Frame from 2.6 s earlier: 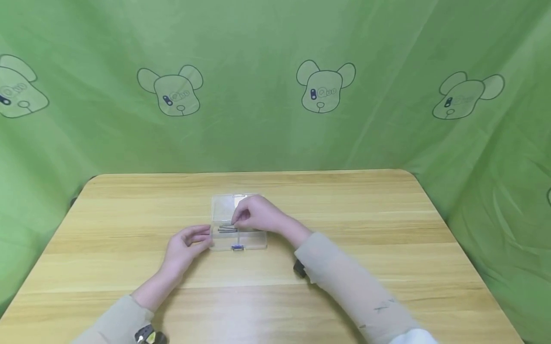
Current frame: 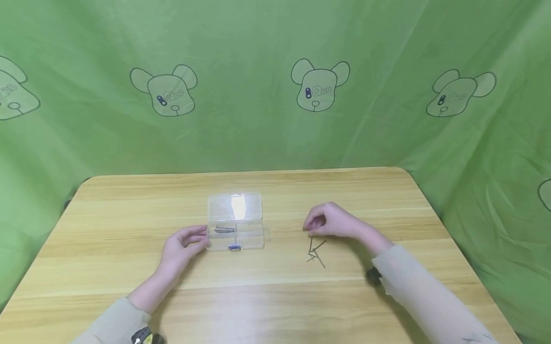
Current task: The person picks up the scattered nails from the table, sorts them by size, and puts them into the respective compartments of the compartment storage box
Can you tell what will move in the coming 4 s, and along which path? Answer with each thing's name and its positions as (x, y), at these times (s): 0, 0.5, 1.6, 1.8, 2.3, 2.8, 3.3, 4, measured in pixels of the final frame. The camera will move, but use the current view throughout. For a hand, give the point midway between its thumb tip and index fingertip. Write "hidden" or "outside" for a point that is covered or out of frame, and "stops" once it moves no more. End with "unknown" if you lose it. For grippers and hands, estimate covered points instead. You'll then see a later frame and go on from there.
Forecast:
long dark nail: (311, 244) (311, 243) (295, 228) (285, 224) (257, 217) (238, 218) (225, 223) (220, 227)
right hand: (319, 230) (322, 236) (314, 226) (304, 222) (278, 215) (259, 216) (245, 221) (240, 224)

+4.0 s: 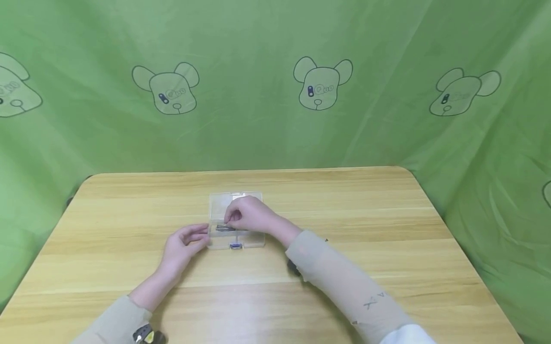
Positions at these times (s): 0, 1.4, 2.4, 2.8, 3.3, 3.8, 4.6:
long dark nail: (321, 245) (321, 245) (321, 245) (320, 245) (317, 244) (315, 237) (321, 224)
right hand: (241, 223) (291, 213) (332, 236) (335, 241) (335, 241) (334, 235) (338, 220)

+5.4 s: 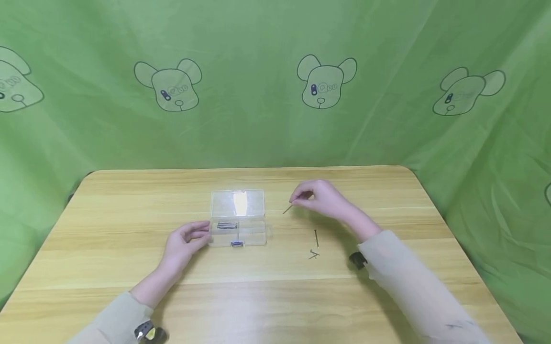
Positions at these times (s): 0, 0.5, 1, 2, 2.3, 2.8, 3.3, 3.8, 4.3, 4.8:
long dark nail: (288, 208) (252, 211) (227, 217) hidden hidden hidden hidden hidden hidden hidden
long dark nail: (316, 238) (316, 238) (316, 238) (316, 238) (316, 238) (316, 238) (316, 238) (316, 238) (326, 244) (323, 245)
right hand: (305, 202) (269, 204) (245, 211) (255, 210) (271, 208) (300, 209) (318, 222) (324, 229) (326, 233) (327, 234)

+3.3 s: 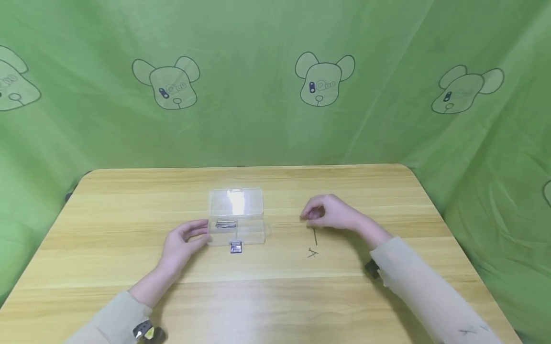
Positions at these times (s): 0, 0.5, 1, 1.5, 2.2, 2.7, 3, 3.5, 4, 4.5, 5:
long dark nail: (315, 236) (315, 236) (315, 238) (312, 240) (305, 232) (292, 221) (279, 217) (255, 216) (235, 216) (224, 221) (222, 222)
right hand: (317, 220) (323, 227) (325, 231) (326, 232) (323, 228) (311, 219) (299, 216) (275, 215) (256, 215) (246, 219) (243, 221)

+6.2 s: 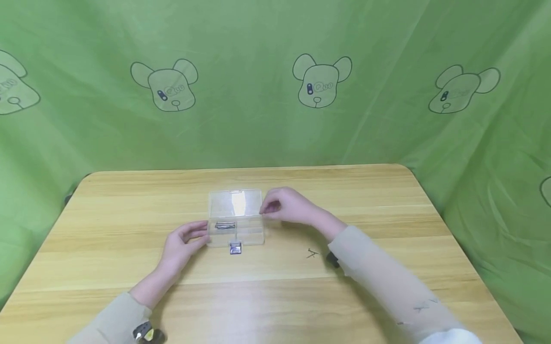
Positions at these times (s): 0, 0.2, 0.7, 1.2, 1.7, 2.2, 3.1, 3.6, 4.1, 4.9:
short thin nail: (313, 251) (313, 251) (313, 251) (313, 251) (311, 251) (310, 249) (294, 224) (265, 216) (249, 221) (252, 226)
right hand: (276, 215) (288, 218) (312, 228) (322, 244) (322, 249) (323, 246) (308, 223) (279, 215) (264, 219) (273, 218)

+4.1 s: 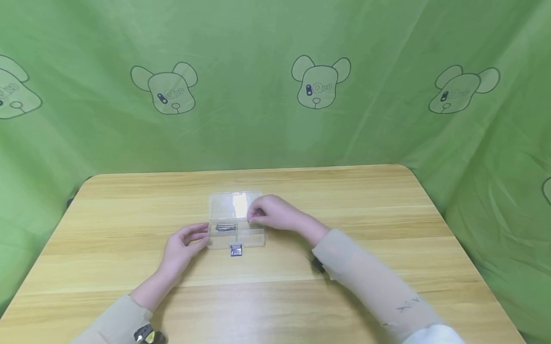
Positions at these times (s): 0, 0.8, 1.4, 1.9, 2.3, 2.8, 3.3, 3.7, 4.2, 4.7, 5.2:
short thin nail: (313, 255) (313, 255) (313, 255) (313, 255) (313, 255) (313, 255) (313, 255) (310, 256) (307, 250) (303, 241) (286, 229)
right hand: (264, 220) (273, 219) (299, 226) (318, 238) (325, 249) (323, 252) (323, 253) (323, 253) (322, 248) (317, 239) (300, 224)

